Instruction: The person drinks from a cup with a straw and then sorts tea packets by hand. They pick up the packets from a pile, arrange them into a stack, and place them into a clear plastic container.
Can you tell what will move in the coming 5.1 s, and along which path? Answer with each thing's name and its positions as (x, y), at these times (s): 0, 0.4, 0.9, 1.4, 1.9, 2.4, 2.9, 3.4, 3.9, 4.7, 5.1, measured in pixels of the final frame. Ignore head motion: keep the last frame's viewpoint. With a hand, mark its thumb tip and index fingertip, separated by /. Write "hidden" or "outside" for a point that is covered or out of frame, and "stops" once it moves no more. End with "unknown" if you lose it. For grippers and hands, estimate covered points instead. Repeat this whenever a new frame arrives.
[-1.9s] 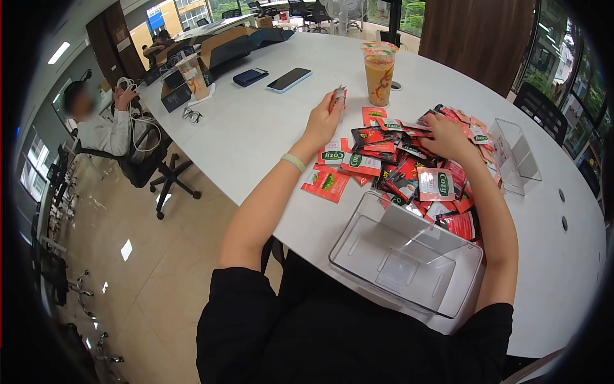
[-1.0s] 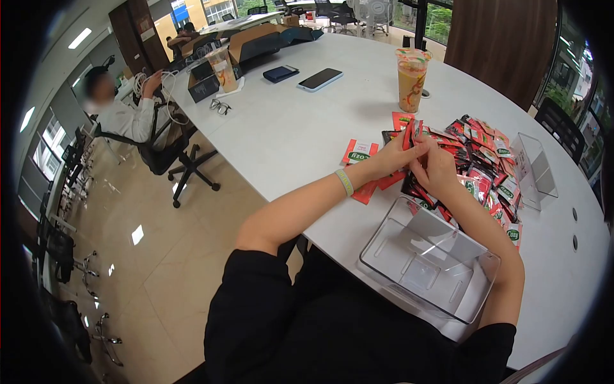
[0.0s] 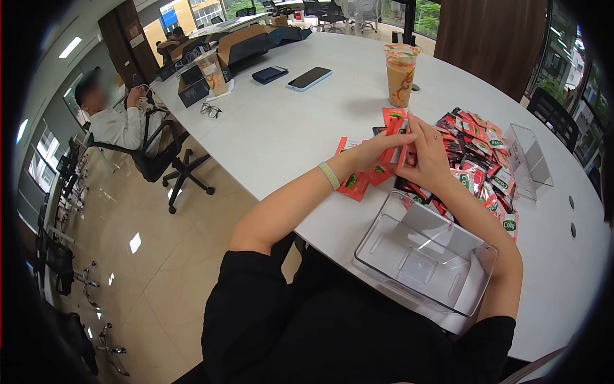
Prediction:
stack of red Cozy tea packets: (396, 140) (358, 106) (356, 110) (368, 118) (392, 132) (388, 129) (386, 131) (330, 94) (336, 99) (380, 125) (357, 118)
left hand: (410, 133)/(418, 141) (363, 90)/(374, 97) (360, 93)/(365, 101) (371, 108)/(380, 110) (395, 120)/(403, 121) (391, 130)/(398, 122) (387, 122)/(396, 122) (332, 76)/(325, 72) (342, 87)/(341, 89) (390, 143)/(375, 98) (373, 130)/(363, 103)
right hand: (399, 168)/(409, 116) (395, 166)/(398, 149) (401, 155)/(400, 138) (424, 135)/(418, 126) (407, 149)/(402, 126) (399, 160)/(396, 132) (400, 161)/(394, 133) (395, 165)/(394, 146) (368, 181)/(366, 167) (392, 120)/(390, 113) (361, 192)/(360, 144)

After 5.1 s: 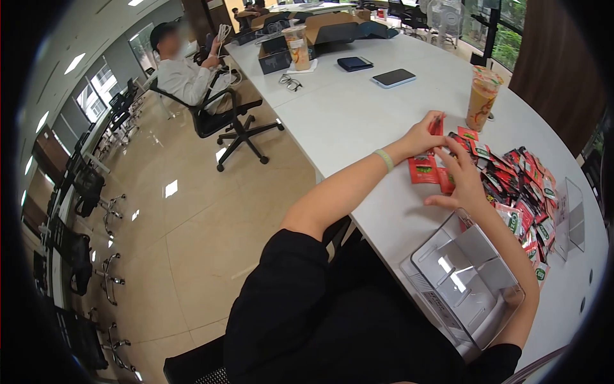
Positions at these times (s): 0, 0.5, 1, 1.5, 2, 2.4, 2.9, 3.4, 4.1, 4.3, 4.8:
stack of red Cozy tea packets: (436, 129) (436, 129) (433, 137) (457, 141) (460, 155) (462, 161) (476, 164) (486, 175) (479, 275) (469, 275) (461, 269)
red tea packet with green leaf picture: (423, 169) (423, 169) (439, 171) (467, 140) hidden hidden hidden hidden hidden hidden hidden
left hand: (450, 145)/(445, 117) (449, 143)/(439, 108) (448, 133)/(443, 119) (458, 125)/(459, 116) (468, 146)/(475, 151) (469, 162)/(480, 159) (482, 159)/(489, 161) (490, 182)/(502, 166) (473, 288)/(511, 191) (460, 276)/(490, 177) (466, 282)/(471, 223)
right hand: (426, 201)/(439, 154) (436, 197)/(434, 185) (447, 185)/(447, 179) (479, 153)/(476, 156) (456, 179)/(482, 135) (457, 187)/(481, 129) (465, 191)/(495, 125) (481, 220)/(505, 119) (465, 291)/(487, 258) (458, 290)/(477, 260) (460, 290)/(466, 262)

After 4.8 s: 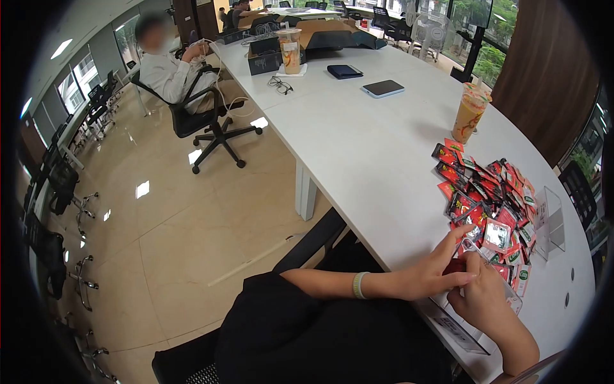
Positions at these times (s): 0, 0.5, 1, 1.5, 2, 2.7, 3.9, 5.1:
stack of red Cozy tea packets: (458, 270) (457, 263) (463, 264) (473, 256) stops
left hand: (468, 280)/(467, 227) (465, 279)/(469, 230) (458, 238)/(456, 204) (343, 153)/(309, 130) (326, 151)/(290, 132) (449, 137)/(448, 98) (467, 227)/(490, 196) (471, 162)/(468, 152)
right hand: (457, 289)/(463, 263) (459, 287)/(474, 248) (465, 281)/(484, 235) (558, 292)/(574, 276) unknown

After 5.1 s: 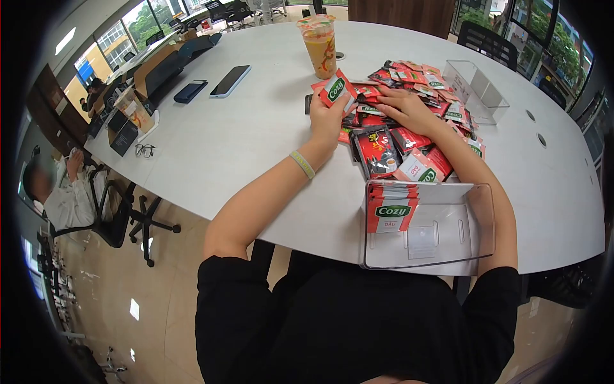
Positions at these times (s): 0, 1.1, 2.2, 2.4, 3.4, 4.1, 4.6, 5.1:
small stack of red Cozy tea packets: (335, 92) (346, 90) (350, 91) (346, 86) (317, 88) (330, 98) (359, 96) (369, 107)
pile of red and black tea packets: (403, 123) (402, 128) (409, 139) (408, 139) (398, 135) stops
left hand: (345, 93)/(336, 86) (353, 96)/(356, 97) (357, 96)/(355, 106) (358, 90)/(363, 89) (320, 93)/(320, 79) (343, 112)/(328, 101) (360, 95)/(356, 79) (378, 115)/(374, 88)
right hand: (381, 111)/(379, 98) (385, 90)/(378, 89) (428, 113)/(421, 104) (419, 122)/(420, 113) (379, 125)/(384, 113) (379, 125)/(387, 114) (386, 102)/(382, 99) (389, 104)/(381, 100)

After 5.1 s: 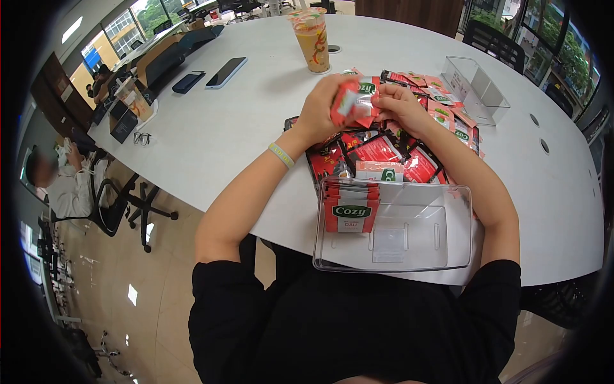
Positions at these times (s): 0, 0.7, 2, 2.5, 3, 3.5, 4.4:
small stack of red Cozy tea packets: (353, 101) (346, 92) (369, 109) (354, 89) (313, 89) (345, 103) (370, 113)
left hand: (360, 109)/(357, 80) (353, 89)/(360, 84) (380, 142)/(369, 102) (370, 106)/(353, 79) (311, 71)/(326, 73) (340, 79)/(349, 83) (375, 99)/(361, 75)
right hand: (374, 98)/(368, 94) (368, 104)/(367, 108) (377, 110)/(373, 109) (369, 110)/(371, 113) (380, 95)/(383, 69) (359, 128)/(352, 98) (363, 131)/(375, 80)

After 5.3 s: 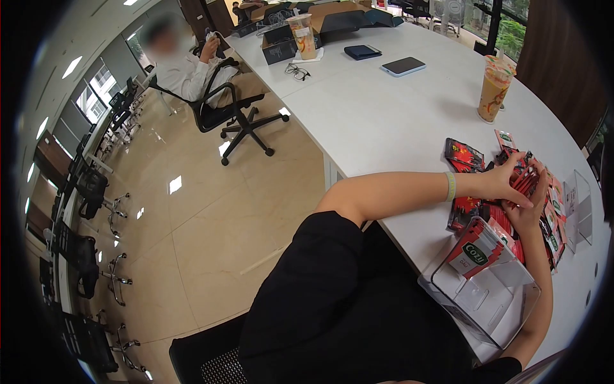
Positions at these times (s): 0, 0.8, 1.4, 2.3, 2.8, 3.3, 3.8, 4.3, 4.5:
small stack of red Cozy tea packets: (524, 180) (524, 174) (500, 279) (466, 273) (461, 271) (457, 275) (456, 272) (462, 267) (467, 262)
left hand: (525, 209)/(520, 155) (521, 189)/(533, 170) (516, 133)/(520, 147) (513, 144)/(515, 160) (511, 142)/(514, 161) (512, 144)/(514, 163) (513, 145)/(514, 163) (512, 144)/(514, 162) (510, 135)/(513, 149)
right hand: (507, 194)/(540, 165) (540, 183)/(539, 175) (530, 276)/(531, 265) (479, 291)/(482, 277) (471, 323)/(470, 302) (472, 332)/(473, 296) (477, 337)/(462, 302) (476, 349)/(458, 284) (472, 344)/(459, 279)

